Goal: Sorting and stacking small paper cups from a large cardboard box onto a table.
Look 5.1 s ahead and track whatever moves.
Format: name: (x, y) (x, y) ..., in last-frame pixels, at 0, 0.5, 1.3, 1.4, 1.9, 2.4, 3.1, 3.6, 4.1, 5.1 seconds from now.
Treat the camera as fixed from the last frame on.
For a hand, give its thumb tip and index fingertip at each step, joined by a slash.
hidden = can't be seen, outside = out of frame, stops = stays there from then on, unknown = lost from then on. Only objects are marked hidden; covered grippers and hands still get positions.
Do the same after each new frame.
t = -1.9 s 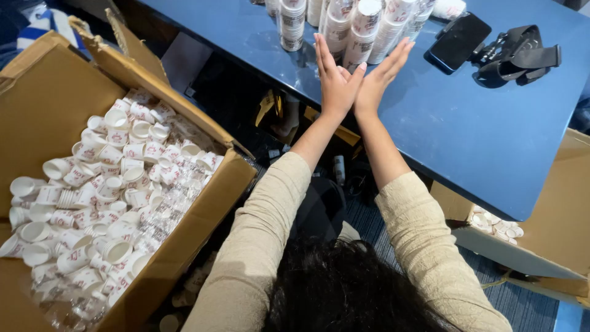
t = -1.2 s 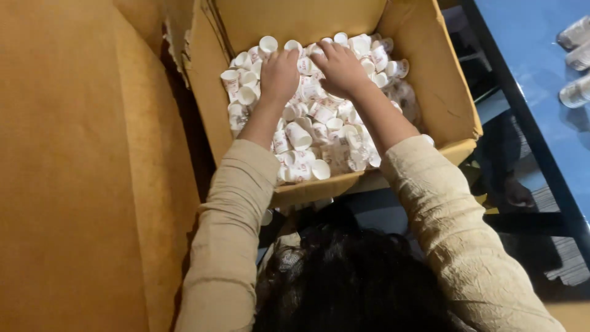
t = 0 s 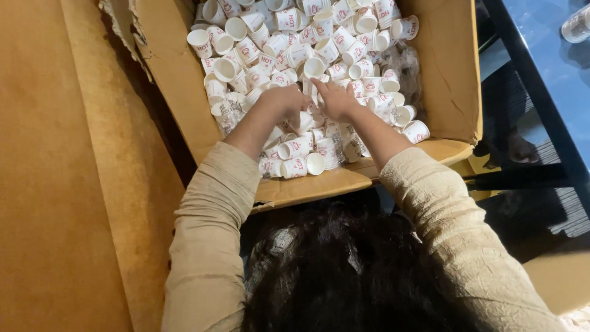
tall stack of white paper cups: hidden (295, 69) (294, 79) (293, 76) (319, 50) (337, 49) (335, 43) (371, 27) (337, 43) (317, 54)
left hand: (292, 130)/(302, 110) (299, 87)/(290, 58) (288, 97)/(293, 69) (287, 94)/(290, 67) (322, 71)/(314, 25) (308, 116)/(305, 109) (322, 79)/(313, 21) (317, 85)/(312, 59) (321, 77)/(314, 30) (311, 79)/(324, 27)
right hand: (319, 106)/(314, 78) (310, 112)/(316, 91) (311, 121)/(317, 106) (317, 110)/(322, 99) (314, 55)/(330, 31) (326, 52)/(346, 31) (315, 66)/(353, 16) (347, 39)/(400, 8) (334, 50)/(372, 22) (363, 25)/(378, 15)

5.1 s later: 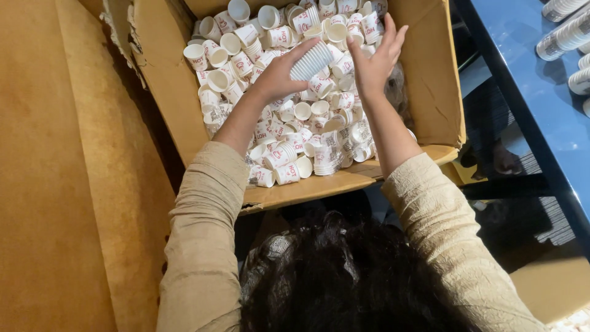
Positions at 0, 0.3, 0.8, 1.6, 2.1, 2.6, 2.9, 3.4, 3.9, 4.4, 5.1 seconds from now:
tall stack of white paper cups: (311, 63) (304, 73) (314, 54) (401, 26) (316, 52) (331, 47) (335, 43) (337, 41) (381, 25) (365, 31) (355, 29)
clear printed plastic sleeve: hidden hidden (348, 145) (322, 75) (294, 68) (305, 69) (307, 60) (309, 57) (321, 59) (324, 75) (309, 86)
left hand: (305, 87)/(317, 38) (306, 69)/(316, 34) (295, 40)/(306, 20) (288, 71)/(287, 64) (297, 51)/(283, 50) (309, 50)/(311, 59) (300, 44)/(303, 47) (311, 57)/(309, 57) (309, 52)/(307, 51) (316, 56)/(315, 57) (317, 85)/(303, 21)
right hand: (354, 37)/(368, 27) (327, 50)/(317, 39) (303, 93)/(342, 22) (363, 37)/(441, 19) (322, 75)/(344, 17) (330, 68)/(358, 10) (331, 62)/(365, 5) (336, 56)/(370, 9) (355, 37)/(427, 12) (355, 40)/(402, 22) (335, 47)/(409, 4)

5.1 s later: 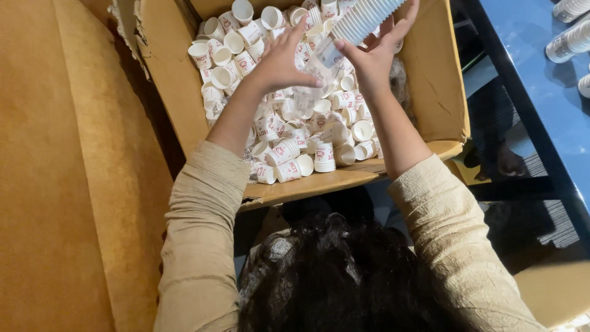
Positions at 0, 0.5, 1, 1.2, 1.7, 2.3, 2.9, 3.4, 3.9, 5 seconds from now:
tall stack of white paper cups: (360, 25) (339, 32) (317, 49) (317, 52) (325, 63) (333, 74) (307, 117) (306, 135) (314, 81) (331, 98)
clear printed plastic sleeve: (313, 81) (320, 74) (317, 55) (317, 54) (325, 62) (333, 71) (308, 110) (306, 131) (313, 78) (331, 95)
left hand: (321, 81)/(307, 16) (334, 70)/(319, 39) (323, 64)/(316, 25) (322, 65)/(321, 25) (329, 64)/(342, 29) (338, 68)/(335, 52) (307, 31)/(302, 33) (321, 58)/(316, 57) (305, 46)/(303, 45) (316, 60)/(322, 57)
right hand: (339, 43)/outside (338, 41)/(382, 10) (316, 62)/(322, 47) (305, 78)/(310, 67) (325, 56)/(321, 55) (347, 40)/(347, 32) (325, 52)/(331, 35) (327, 147)/(292, 136) (313, 99)/(312, 70) (321, 74)/(327, 62)

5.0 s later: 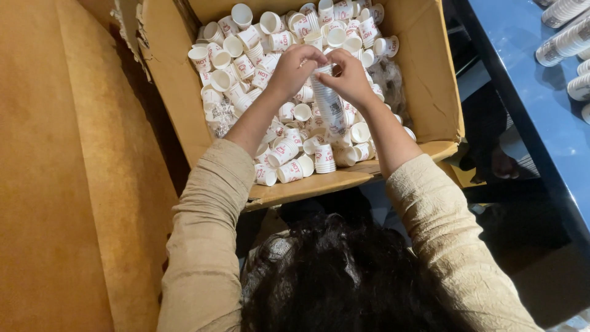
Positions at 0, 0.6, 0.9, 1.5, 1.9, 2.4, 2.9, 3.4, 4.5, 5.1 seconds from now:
tall stack of white paper cups: (329, 101) (343, 44) (335, 39) (514, 1) outside outside outside outside hidden hidden
clear printed plastic sleeve: (329, 99) (343, 44) (335, 39) (514, 1) outside outside outside outside hidden hidden
crumpled clear plastic wrap: hidden hidden hidden hidden hidden hidden hidden hidden (340, 56) (318, 64)
left hand: (313, 64)/(319, 61) (315, 47)/(309, 37) (299, 28)/(288, 15) (492, 23)/outside outside outside outside (433, 28)/outside (275, 94)/(276, 77) (270, 104)/(271, 90)
right hand: (318, 77)/(324, 65) (371, 23)/(379, 16) (371, 29)/(364, 20) (464, 21)/(498, 4) outside outside outside (467, 5)/outside (342, 77)/(350, 62) (322, 118)/(329, 103)

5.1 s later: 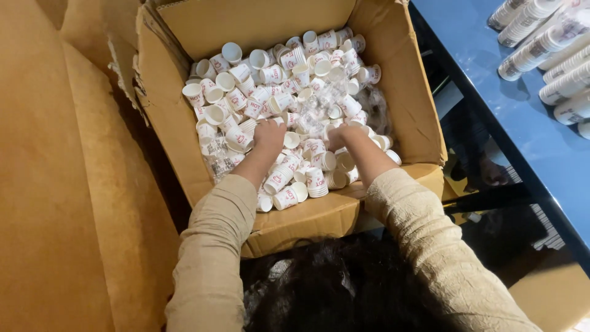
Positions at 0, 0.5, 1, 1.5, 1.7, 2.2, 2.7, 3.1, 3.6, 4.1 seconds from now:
short stack of white paper cups: hidden hidden (302, 127) (303, 107) (302, 91) (314, 100) (319, 92) (315, 84) (326, 99) (319, 80)
crumpled clear plastic wrap: (324, 100) (324, 100) (317, 89) (338, 142) (338, 142) (338, 142) (338, 142) (338, 129) (323, 90) (314, 78)
left hand: (278, 140)/(278, 127) (286, 141)/(284, 120) (299, 137)/(298, 121) (304, 112)/(290, 99) (302, 105)/(288, 85) (303, 112)/(310, 85) (310, 91)/(312, 89) (307, 100)/(297, 86) (315, 98)/(310, 89) (281, 82)/(282, 81)
right hand: (330, 151)/(334, 136) (333, 147)/(327, 126) (324, 109)/(327, 94) (320, 134)/(327, 131) (316, 125)/(319, 120) (325, 118)/(326, 88) (329, 88)/(327, 76) (345, 77)/(340, 76) (348, 76)/(342, 90) (314, 96)/(317, 92)

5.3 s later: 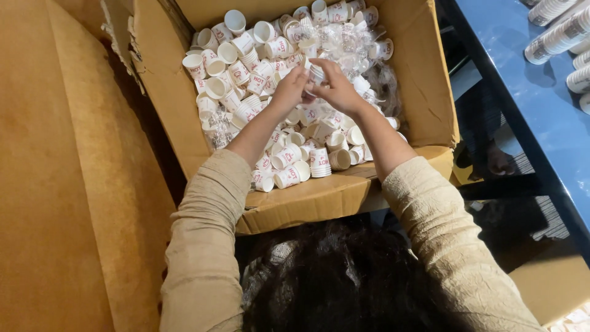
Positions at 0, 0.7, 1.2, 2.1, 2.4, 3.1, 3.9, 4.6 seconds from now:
short stack of white paper cups: (315, 75) (343, 91) (363, 68) (365, 47) (332, 68) (328, 79) (333, 76) (320, 103)
crumpled clear plastic wrap: (343, 44) (377, 60) (373, 50) stops
few nested paper cups with red print: hidden hidden hidden (307, 29) (307, 29) (307, 29) (295, 39) (315, 74)
left hand: (309, 79)/(309, 75) (339, 62)/(362, 43) (315, 42)/(315, 37) (341, 76)/(332, 72) (327, 63)/(321, 60) (315, 69)/(314, 71) (290, 34)/(294, 31) (308, 74)/(310, 55)
right hand: (311, 91)/(312, 61) (337, 105)/(347, 81) (358, 67)/(370, 53) (362, 48)/(375, 31) (336, 69)/(338, 57) (323, 85)/(327, 76) (327, 91)/(346, 49) (313, 119)/(331, 54)

